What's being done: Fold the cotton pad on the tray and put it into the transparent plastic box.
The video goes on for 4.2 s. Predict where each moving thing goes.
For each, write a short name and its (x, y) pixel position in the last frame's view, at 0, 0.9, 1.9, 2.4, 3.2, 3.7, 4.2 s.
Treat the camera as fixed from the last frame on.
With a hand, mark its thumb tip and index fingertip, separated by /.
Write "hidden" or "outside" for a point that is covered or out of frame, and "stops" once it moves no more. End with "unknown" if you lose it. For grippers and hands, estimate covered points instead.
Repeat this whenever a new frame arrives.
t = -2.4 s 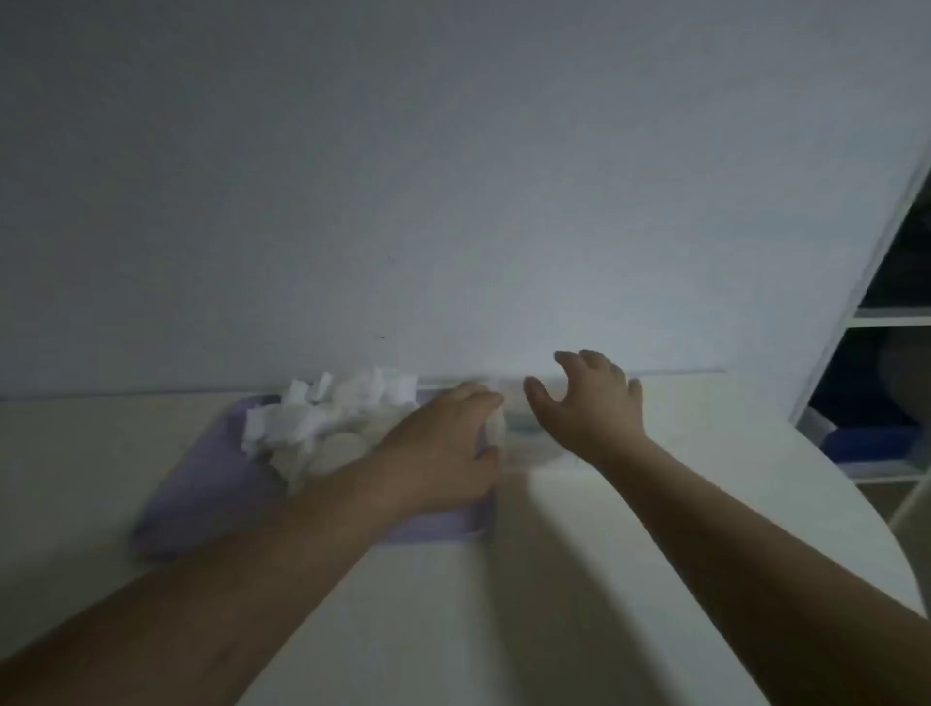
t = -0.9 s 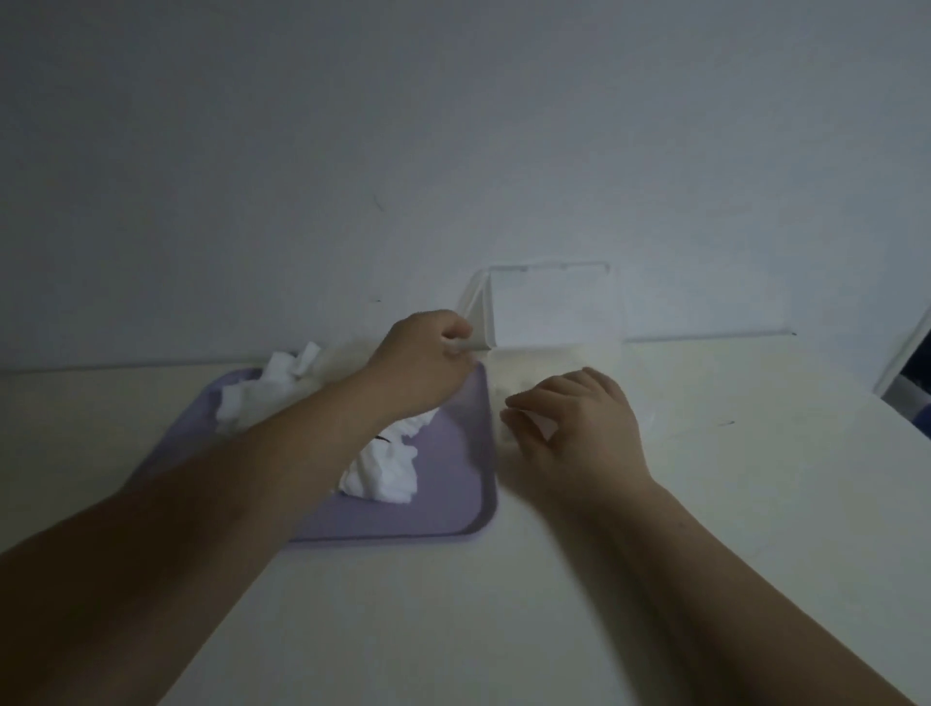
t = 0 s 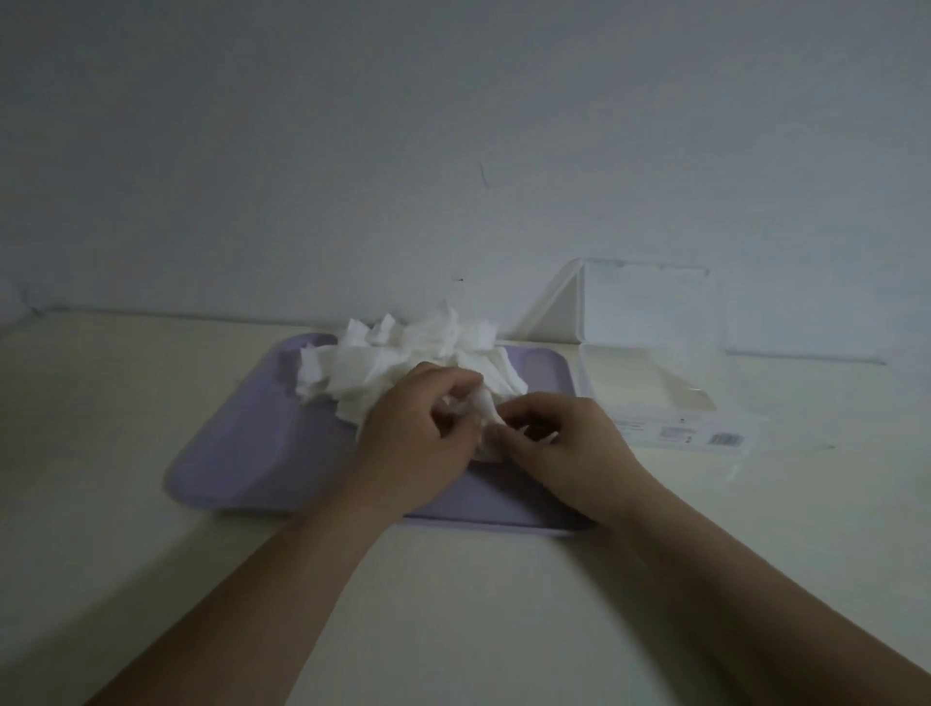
stack of white cotton pads: (477, 415) (517, 397) (522, 442) (521, 427) (526, 446) (522, 453) (515, 410)
left hand: (469, 421)/(480, 385) (501, 421)/(506, 393) (498, 428)/(507, 434) (485, 421)/(495, 428) (504, 433)/(510, 444) (496, 428)/(498, 452) (479, 403)/(490, 419)
right hand: (494, 432)/(495, 426) (538, 404)/(532, 402) (531, 408)/(531, 399) (540, 403)/(549, 396) (523, 411)/(533, 404) (522, 413)/(523, 410) (537, 398)/(511, 397)

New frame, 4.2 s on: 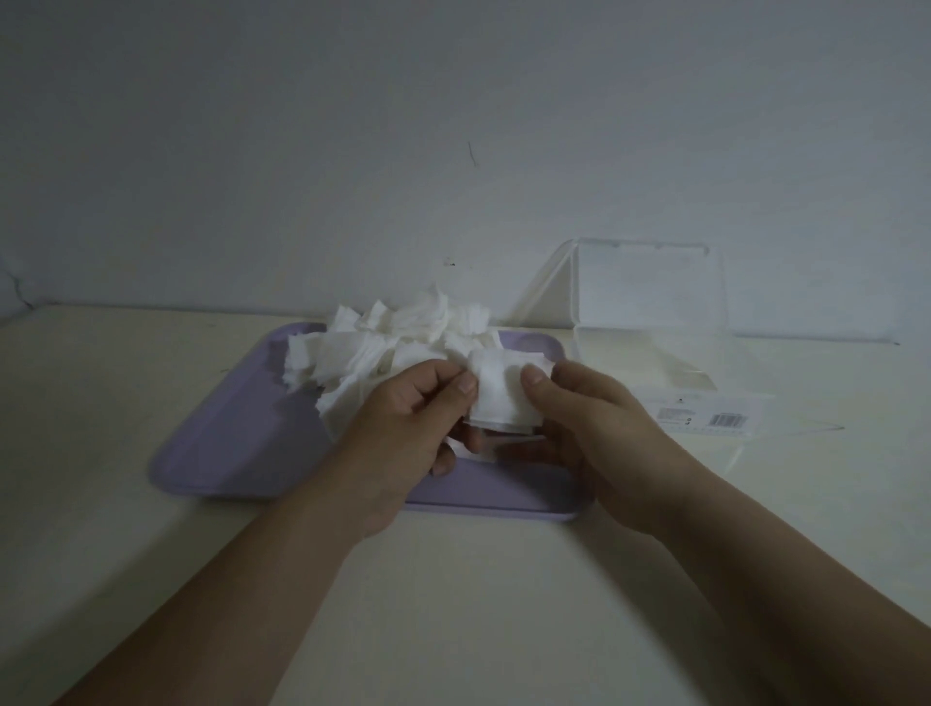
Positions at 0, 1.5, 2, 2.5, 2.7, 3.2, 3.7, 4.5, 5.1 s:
stack of white cotton pads: (505, 390) (512, 391) (513, 383) (506, 392) (505, 391) (508, 397) (541, 389) (511, 390) (497, 413)
thin stack of white cotton pads: (478, 448) (478, 448) (478, 448) (478, 448) (478, 448) (477, 442) (475, 435) (498, 426) (499, 427)
left hand: (467, 383)/(478, 399) (471, 403)/(482, 394) (481, 387)/(485, 385) (482, 396)/(478, 394) (483, 402)/(479, 394) (494, 410)/(508, 406) (480, 429)/(441, 425) (488, 434)/(478, 393) (487, 439)/(480, 425)
right hand: (526, 376)/(501, 376) (529, 379)/(507, 373) (530, 385)/(512, 383) (541, 360)/(495, 375) (516, 388)/(500, 381) (514, 415)/(504, 377) (546, 388)/(546, 379) (524, 400)/(498, 391) (519, 436)/(494, 386)

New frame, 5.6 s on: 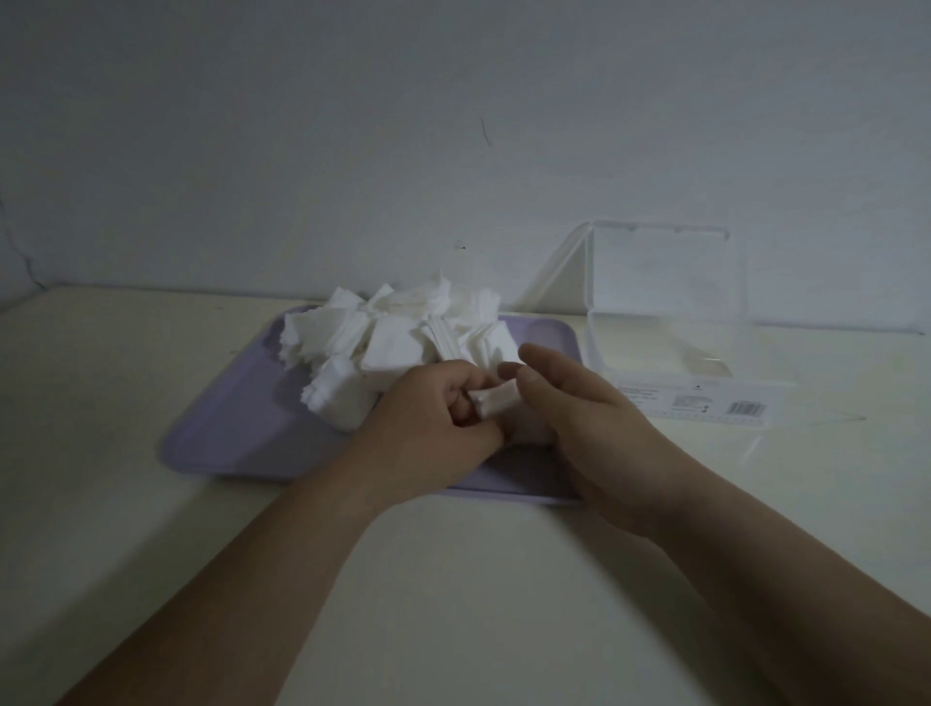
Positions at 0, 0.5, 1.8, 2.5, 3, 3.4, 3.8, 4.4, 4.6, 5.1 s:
stack of white cotton pads: (503, 408) (516, 415) (571, 321) (647, 354) (629, 366) (632, 366) (631, 344) stops
thin stack of white cotton pads: (506, 416) (518, 422) (573, 326) hidden hidden hidden hidden hidden hidden hidden
stack of white cotton pads: (493, 345) (493, 345) (493, 345) (493, 345) (493, 345) (493, 345) (510, 350) (494, 391) (498, 398) (514, 382)
left hand: (510, 422)/(499, 406) (467, 381)/(487, 392) (542, 322)/(531, 325) (649, 409)/(653, 381) (636, 393)/(630, 378) (631, 394)/(625, 358) (503, 349)/(497, 323) (509, 404)/(507, 399) (510, 401)/(508, 368) (490, 400)/(501, 345)
right hand: (513, 380)/(512, 352) (531, 397)/(515, 371) (573, 335)/(560, 345) (636, 359)/(667, 364) (622, 371)/(630, 370) (642, 359)/(638, 369) (655, 338)/(643, 344) (520, 407)/(530, 351) (511, 406)/(516, 353) (542, 376)/(545, 379)

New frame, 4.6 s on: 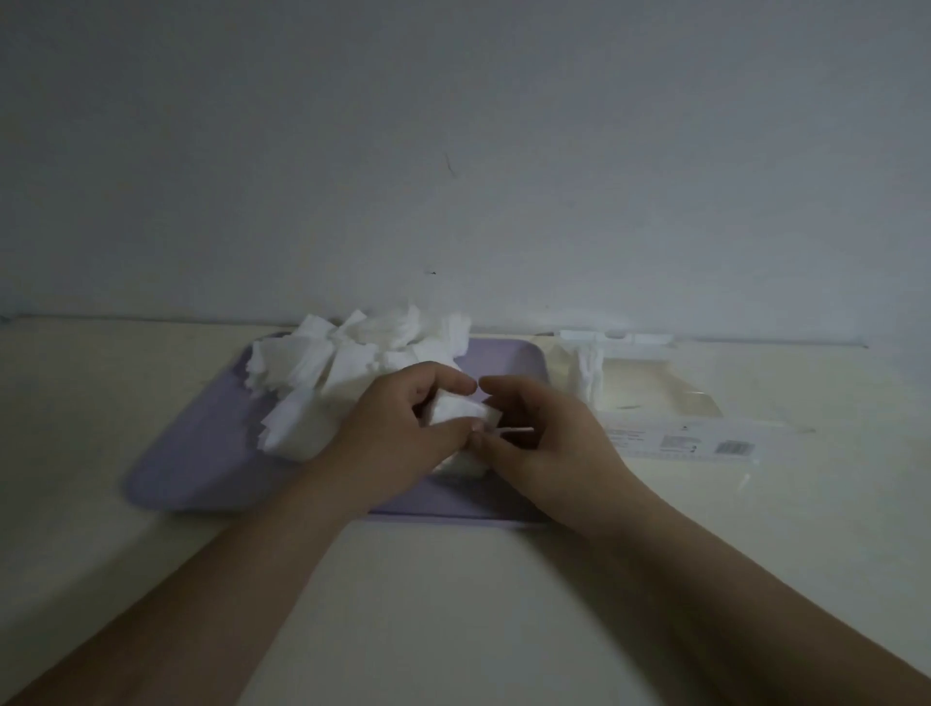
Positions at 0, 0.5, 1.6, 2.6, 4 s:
stack of white cotton pads: (463, 425) (478, 409) (519, 385) (494, 396) (480, 400)
left hand: (476, 427)/(473, 395) (456, 426)/(467, 371) (435, 353)/(432, 357) (453, 402)/(453, 382) (451, 388)/(451, 367)
right hand: (476, 432)/(481, 379) (506, 402)/(509, 404) (531, 385)/(525, 385) (510, 398)/(507, 366) (508, 404)/(508, 384)

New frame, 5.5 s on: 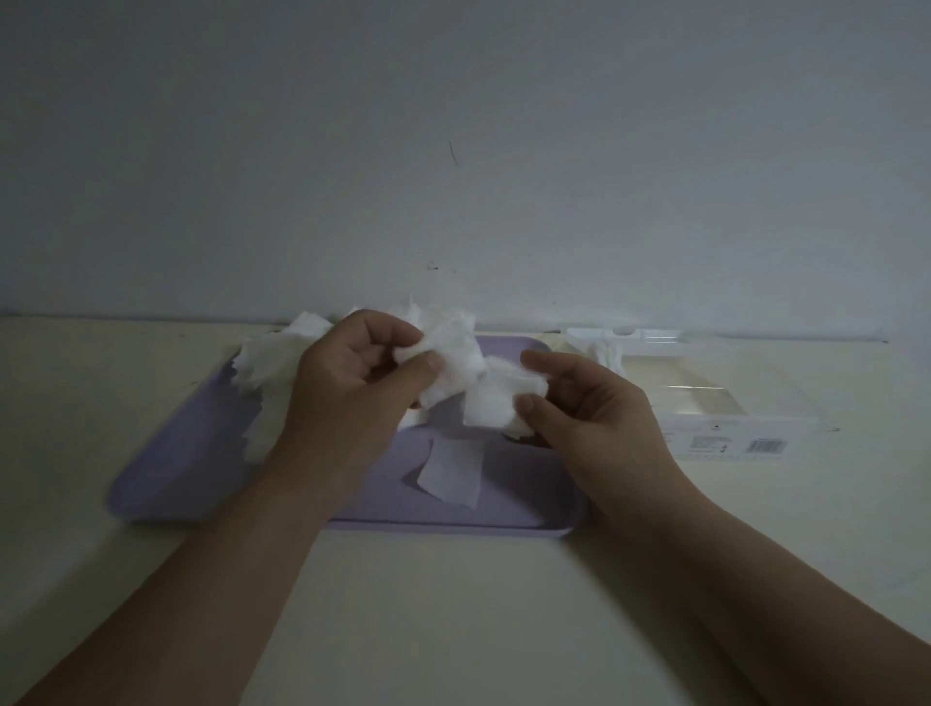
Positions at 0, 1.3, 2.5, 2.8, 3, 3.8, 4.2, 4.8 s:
stack of white cotton pads: (502, 396) (513, 419) (499, 392) (496, 409) (495, 425) (493, 420) (500, 409) (501, 394)
small stack of white cotton pads: hidden (387, 376) (387, 376) (387, 376) (387, 376) (395, 400) (424, 365) (486, 431)
left hand: (438, 362)/(423, 347) (449, 471)/(448, 464) (486, 402)/(470, 413) (489, 437)/(481, 390) (482, 433)/(475, 420) (393, 405)/(391, 364) (425, 366)/(421, 331) (480, 435)/(477, 409)
right hand: (522, 401)/(521, 361) (518, 430)/(506, 366) (486, 422)/(503, 373) (528, 426)/(504, 365) (523, 425)/(512, 363) (507, 428)/(505, 376) (510, 417)/(519, 363) (504, 412)/(510, 375)

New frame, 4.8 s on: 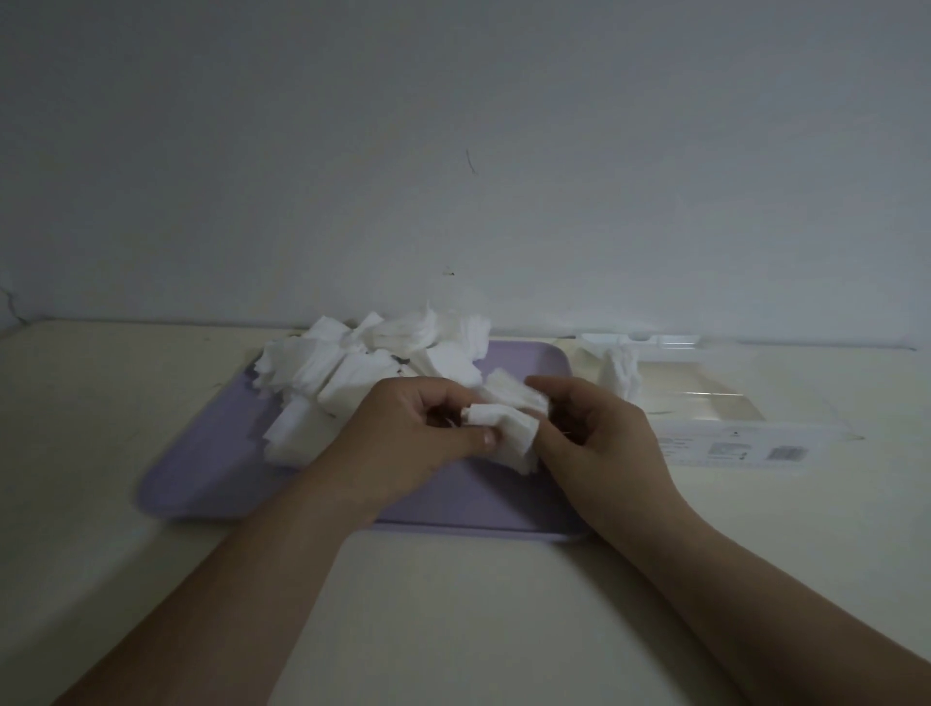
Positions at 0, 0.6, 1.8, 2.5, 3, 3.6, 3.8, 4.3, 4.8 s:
stack of white cotton pads: (518, 397) (512, 422) (526, 433) (655, 316) (670, 366) (654, 382) (665, 377) stops
small stack of white cotton pads: (503, 434) (512, 433) (526, 436) (660, 314) (676, 365) (658, 381) hidden hidden hidden
stack of white cotton pads: (447, 364) (447, 364) (447, 364) (447, 364) (447, 364) (447, 364) (486, 371) (471, 383) (490, 419)
left hand: (496, 439)/(494, 412) (504, 451)/(500, 414) (517, 440)/(515, 428) (521, 391)/(525, 362) (644, 386)/(637, 357) (631, 389)/(622, 364) (510, 365)/(511, 361) (475, 395)/(459, 375) (501, 447)/(470, 414)
right hand: (521, 416)/(526, 379) (546, 446)/(519, 379) (537, 412)/(533, 373) (665, 312)/(670, 335) (656, 376)/(687, 391) (669, 381)/(676, 406) (703, 382)/(719, 396) (650, 367)/(607, 360) (541, 429)/(528, 392)

